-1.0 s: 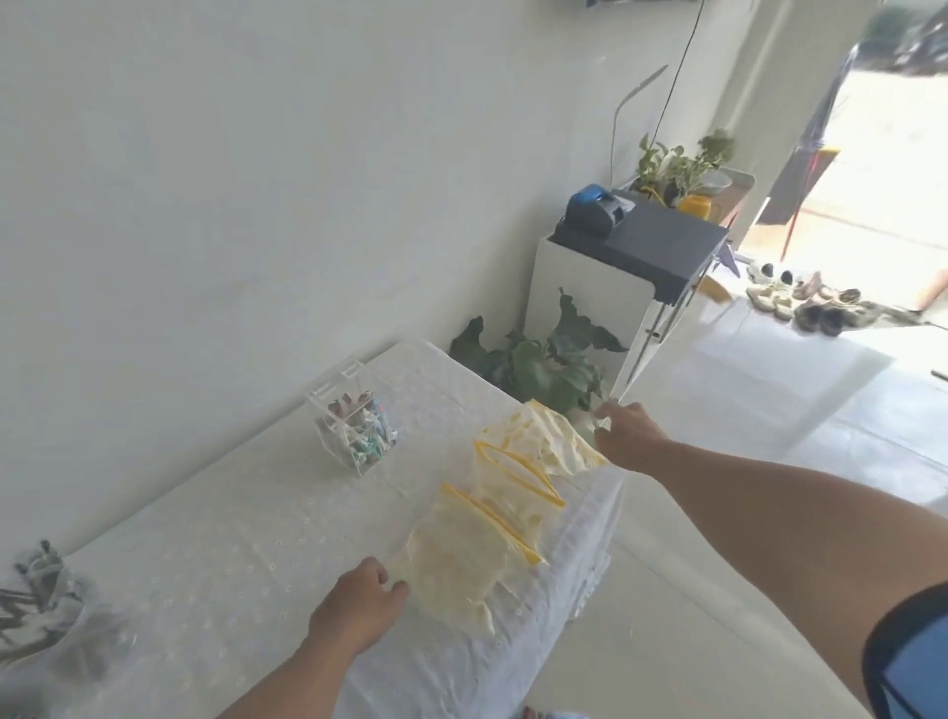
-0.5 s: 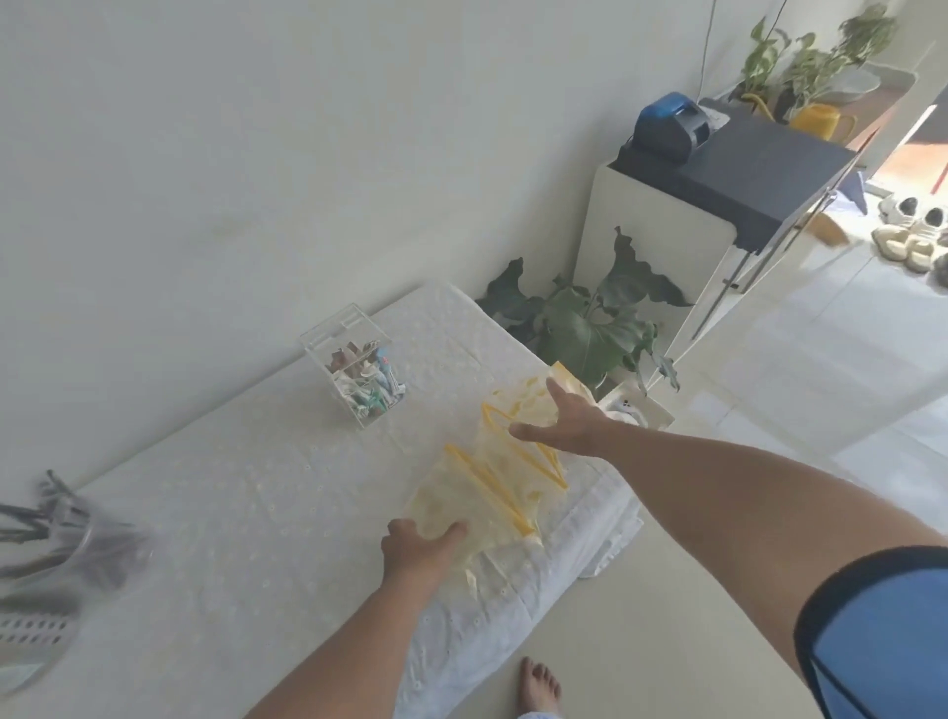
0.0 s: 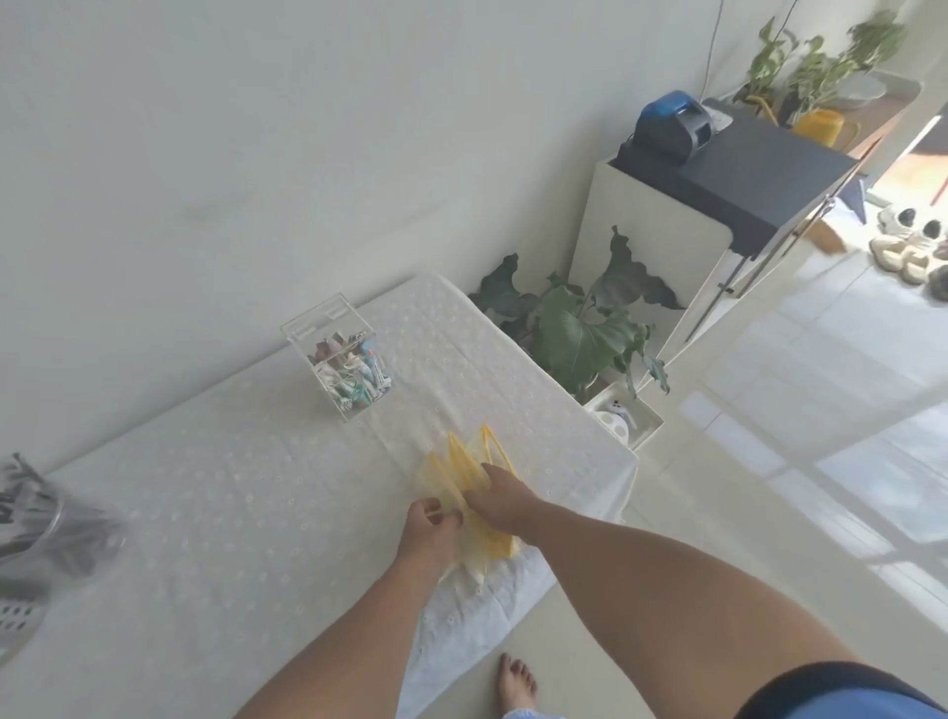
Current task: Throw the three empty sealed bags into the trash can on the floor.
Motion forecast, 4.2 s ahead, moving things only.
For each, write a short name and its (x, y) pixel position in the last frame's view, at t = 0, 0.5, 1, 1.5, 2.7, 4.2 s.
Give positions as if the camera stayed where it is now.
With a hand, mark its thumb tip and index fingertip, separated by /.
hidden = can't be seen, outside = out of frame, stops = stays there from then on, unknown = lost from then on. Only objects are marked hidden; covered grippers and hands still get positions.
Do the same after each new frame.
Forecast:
bunch of clear zip bags with yellow seals: (471, 497) (321, 555) outside outside outside outside
left hand: (459, 512)/(443, 508) (302, 573)/(289, 564) outside outside outside outside
right hand: (467, 492)/(475, 477) (307, 535)/(309, 556) outside outside outside unknown

